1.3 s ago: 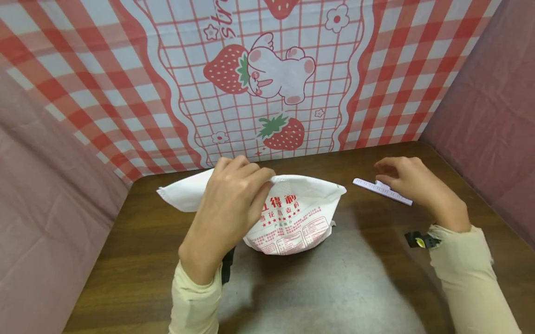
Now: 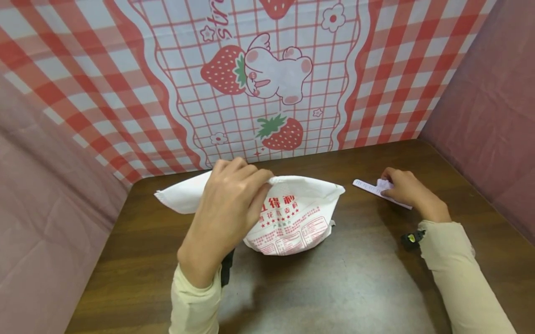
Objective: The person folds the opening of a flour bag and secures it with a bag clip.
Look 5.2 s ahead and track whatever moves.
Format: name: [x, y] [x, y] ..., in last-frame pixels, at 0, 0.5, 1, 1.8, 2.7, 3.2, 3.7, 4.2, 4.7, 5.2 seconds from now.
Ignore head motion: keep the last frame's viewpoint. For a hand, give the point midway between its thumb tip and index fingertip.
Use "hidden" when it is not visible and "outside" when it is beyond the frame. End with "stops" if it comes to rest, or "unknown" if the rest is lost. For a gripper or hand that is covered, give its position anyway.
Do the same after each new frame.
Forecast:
purple bag clip: [381, 190] [380, 192] [381, 191] [385, 172] [349, 188] [316, 184] [313, 182] [321, 177] [332, 164] [328, 168]
right hand: [385, 186] [383, 183] [384, 186] [389, 168] [360, 187] [325, 183] [323, 184] [335, 180] [348, 169] [346, 173]

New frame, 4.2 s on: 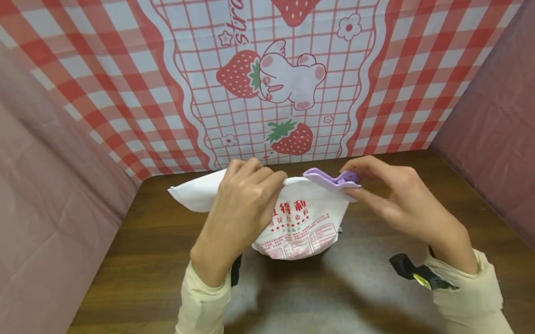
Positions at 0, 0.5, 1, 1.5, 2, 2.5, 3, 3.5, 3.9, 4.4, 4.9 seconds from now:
purple bag clip: [334, 183] [346, 171] [342, 175] [341, 170] [331, 176] [331, 179] [328, 183] [327, 184] [326, 186] [321, 188] [320, 188]
right hand: [349, 186] [362, 176] [361, 180] [358, 175] [348, 181] [348, 182] [346, 184] [344, 189] [343, 192] [336, 192] [336, 192]

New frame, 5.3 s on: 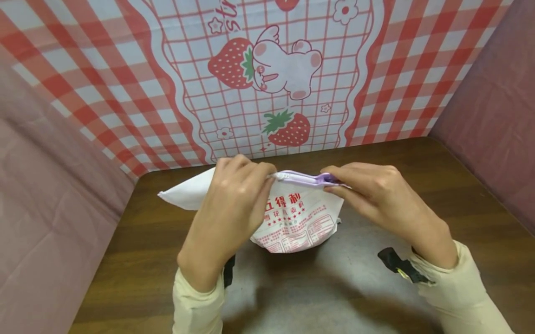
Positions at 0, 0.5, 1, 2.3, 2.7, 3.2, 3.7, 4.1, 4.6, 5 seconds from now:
white flour bag with red print: [278, 210] [282, 209] [284, 209] [287, 207] [283, 203] [269, 210] stops
purple bag clip: [313, 180] [315, 180] [318, 182] [316, 176] [314, 178] [312, 205] [313, 209] stops
left hand: [280, 177] [286, 175] [287, 176] [288, 167] [288, 204] [260, 252] [272, 240] [279, 235] [279, 233] [276, 232]
right hand: [329, 185] [328, 186] [327, 184] [329, 183] [329, 192] [336, 204] [346, 214] [331, 222] [329, 219] [325, 218]

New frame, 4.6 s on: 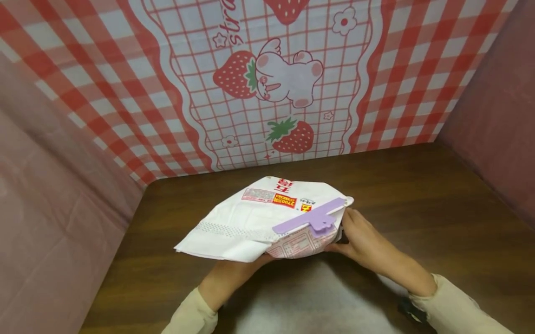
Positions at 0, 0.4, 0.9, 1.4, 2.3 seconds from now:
white flour bag with red print: [269, 219] [269, 216] [269, 213] [270, 207] [268, 186]
purple bag clip: [313, 217] [310, 215] [310, 211] [309, 204] [303, 181]
left hand: [281, 238] [278, 237] [280, 233] [279, 227] [279, 205]
right hand: [331, 225] [328, 224] [328, 219] [326, 212] [323, 196]

